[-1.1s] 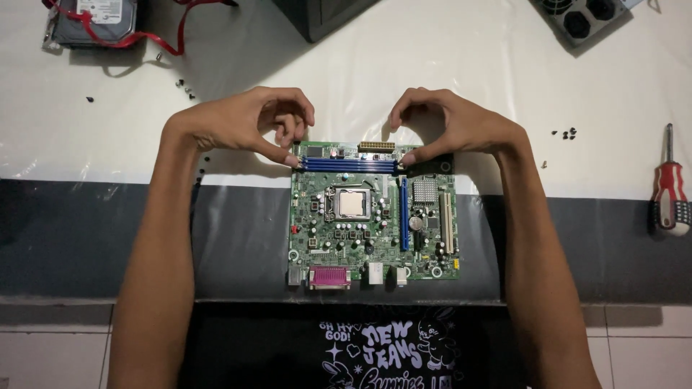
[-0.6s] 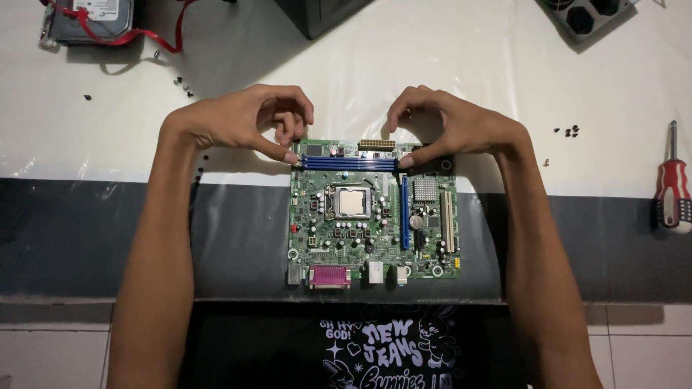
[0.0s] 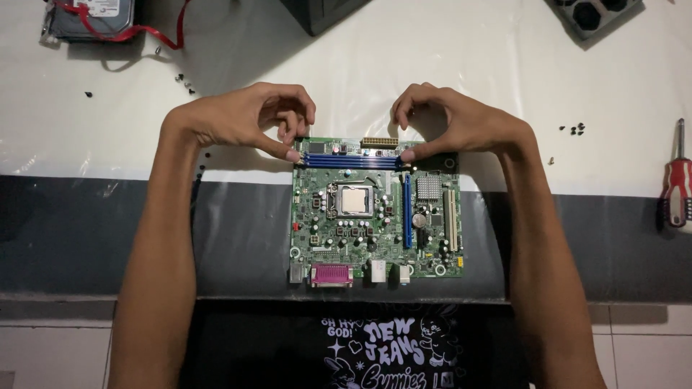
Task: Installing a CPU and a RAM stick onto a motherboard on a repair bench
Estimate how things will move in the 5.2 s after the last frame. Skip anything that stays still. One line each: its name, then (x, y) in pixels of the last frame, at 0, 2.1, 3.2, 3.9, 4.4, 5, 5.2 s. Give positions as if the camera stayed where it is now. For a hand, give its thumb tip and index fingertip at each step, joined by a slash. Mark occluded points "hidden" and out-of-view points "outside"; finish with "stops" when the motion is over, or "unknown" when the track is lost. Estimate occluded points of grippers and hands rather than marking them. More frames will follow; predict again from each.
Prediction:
green RAM stick: hidden hidden (346, 86) (372, 89) (363, 71) (353, 144) (355, 154)
left hand: (299, 166)/(314, 129) outside (349, 91)/(329, 74) (356, 100)/(343, 57) (343, 87)/(330, 50) (321, 143)/(341, 102) (319, 146)/(343, 105)
right hand: (398, 166)/(397, 134) (434, 52)/(450, 56) (375, 120)/(372, 101) (398, 81)/(403, 53) (401, 77)/(397, 67) (391, 144)/(394, 136) (390, 144)/(391, 136)

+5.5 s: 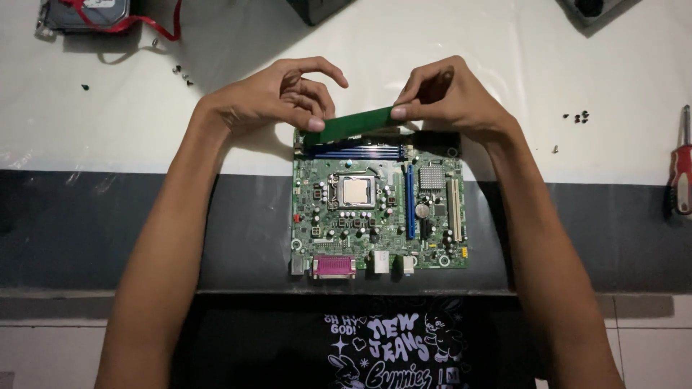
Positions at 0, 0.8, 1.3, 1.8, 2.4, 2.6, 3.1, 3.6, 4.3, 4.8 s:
green RAM stick: (353, 125) (353, 129) (353, 132) (355, 136) (355, 139) (355, 139) (352, 147) (353, 147) (355, 150) (356, 152)
left hand: (321, 133)/(346, 91) (313, 138)/(341, 96) (313, 140)/(341, 99) (312, 143)/(342, 104) (313, 145)/(344, 105) (314, 145)/(344, 105) (314, 148)/(345, 108) (314, 146)/(344, 106) (381, 134)/(376, 111) (386, 138)/(371, 112)
right hand: (394, 116)/(399, 110) (391, 127)/(397, 120) (393, 134)/(398, 125) (398, 132)/(398, 133) (401, 143)/(400, 138) (401, 144)/(399, 139) (397, 151)/(399, 146) (397, 146)/(406, 138) (399, 146)/(392, 116) (396, 148)/(388, 118)

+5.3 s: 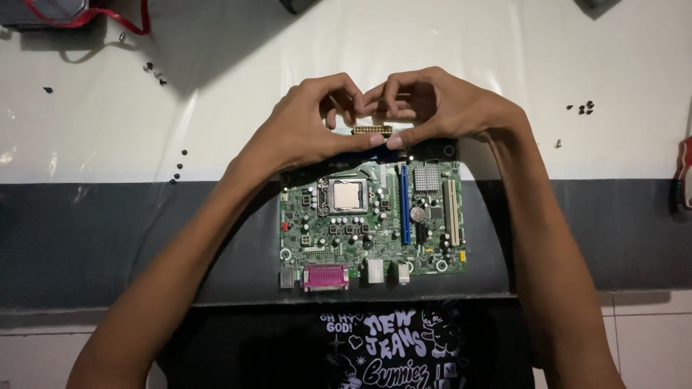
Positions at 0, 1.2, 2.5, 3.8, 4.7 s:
left hand: (381, 140)/(358, 117) (306, 145)/(332, 108) (302, 148)/(324, 124) outside/(175, 30) (322, 73)/(289, 86)
right hand: (390, 147)/(389, 120) (329, 166)/(311, 140) (335, 175)/(319, 149) (421, 34)/(412, 37) (402, 51)/(404, 34)

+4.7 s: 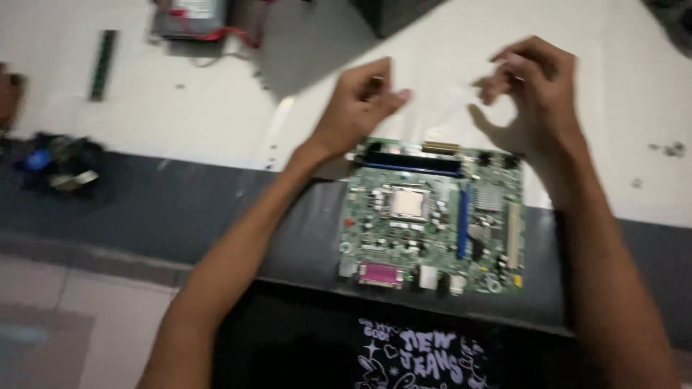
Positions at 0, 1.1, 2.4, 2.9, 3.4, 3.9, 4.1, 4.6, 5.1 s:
green RAM stick: (104, 65) (116, 49) (440, 103) (443, 109) (421, 88) (419, 115) (431, 121) (423, 149) (425, 156)
left hand: (411, 93)/(379, 101) (111, 59)/(90, 39) (420, 118)/(413, 91) (415, 116)/(410, 78) (406, 119)/(408, 85) (403, 133)/(399, 130) (406, 149)/(427, 92) (394, 160)/(418, 102) (395, 167)/(418, 119)
right hand: (486, 80)/(490, 66) (504, 61)/(496, 66) (445, 118)/(429, 111) (454, 110)/(459, 89) (444, 126)/(430, 101) (445, 137)/(429, 121) (448, 123)/(447, 129) (450, 159)/(459, 157) (446, 169)/(458, 164)

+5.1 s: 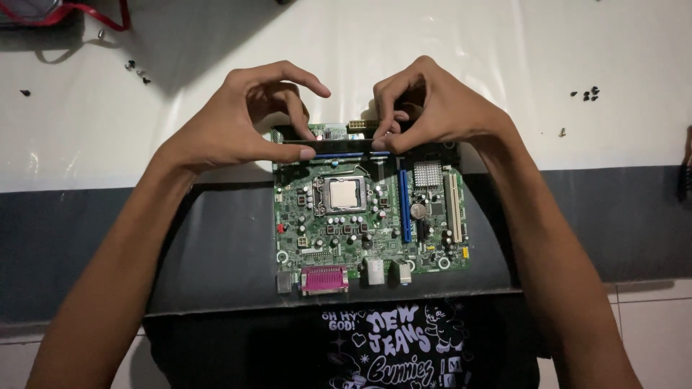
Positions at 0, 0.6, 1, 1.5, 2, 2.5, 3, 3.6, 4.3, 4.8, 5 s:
green RAM stick: (334, 147) (335, 149) (334, 150) (335, 155) (336, 155) (338, 150) (338, 151) (337, 153) (337, 153) (355, 163) (354, 164)
left hand: (315, 158)/(329, 97) (314, 162)/(327, 108) (312, 164)/(325, 112) (313, 169)/(325, 117) (314, 165)/(319, 116) (316, 157)/(314, 107) (314, 158)/(315, 109) (314, 164)/(317, 117) (319, 136)/(317, 100) (359, 193)/(381, 145) (353, 184)/(377, 143)
right hand: (375, 149)/(385, 141) (373, 151)/(384, 141) (372, 153)/(383, 144) (370, 157)/(385, 146) (370, 157)/(386, 149) (370, 155)/(384, 147) (371, 155)/(386, 146) (367, 157)/(391, 144) (389, 155)/(358, 103) (390, 152)/(359, 108) (389, 153)/(360, 109)

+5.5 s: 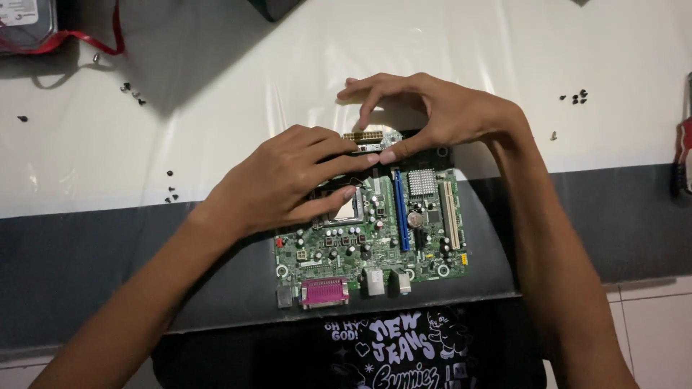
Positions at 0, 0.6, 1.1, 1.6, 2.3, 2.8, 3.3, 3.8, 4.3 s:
green RAM stick: (348, 175) (346, 176) (338, 164) (330, 168) (332, 172) (335, 175) (332, 169) stops
left hand: (352, 193)/(372, 160) (351, 193)/(368, 163) (332, 164)/(352, 122) (299, 164)/(314, 82) (288, 168)/(319, 109) (289, 170)/(310, 122) (290, 159)/(313, 118) (295, 164)/(320, 123) (303, 163)/(323, 128)
right hand: (385, 162)/(360, 133) (384, 163)/(368, 135) (380, 158)/(364, 126) (327, 185)/(302, 149) (331, 202)/(303, 164) (325, 197)/(305, 169) (344, 193)/(309, 141) (407, 49)/(385, 41) (386, 65)/(375, 56)

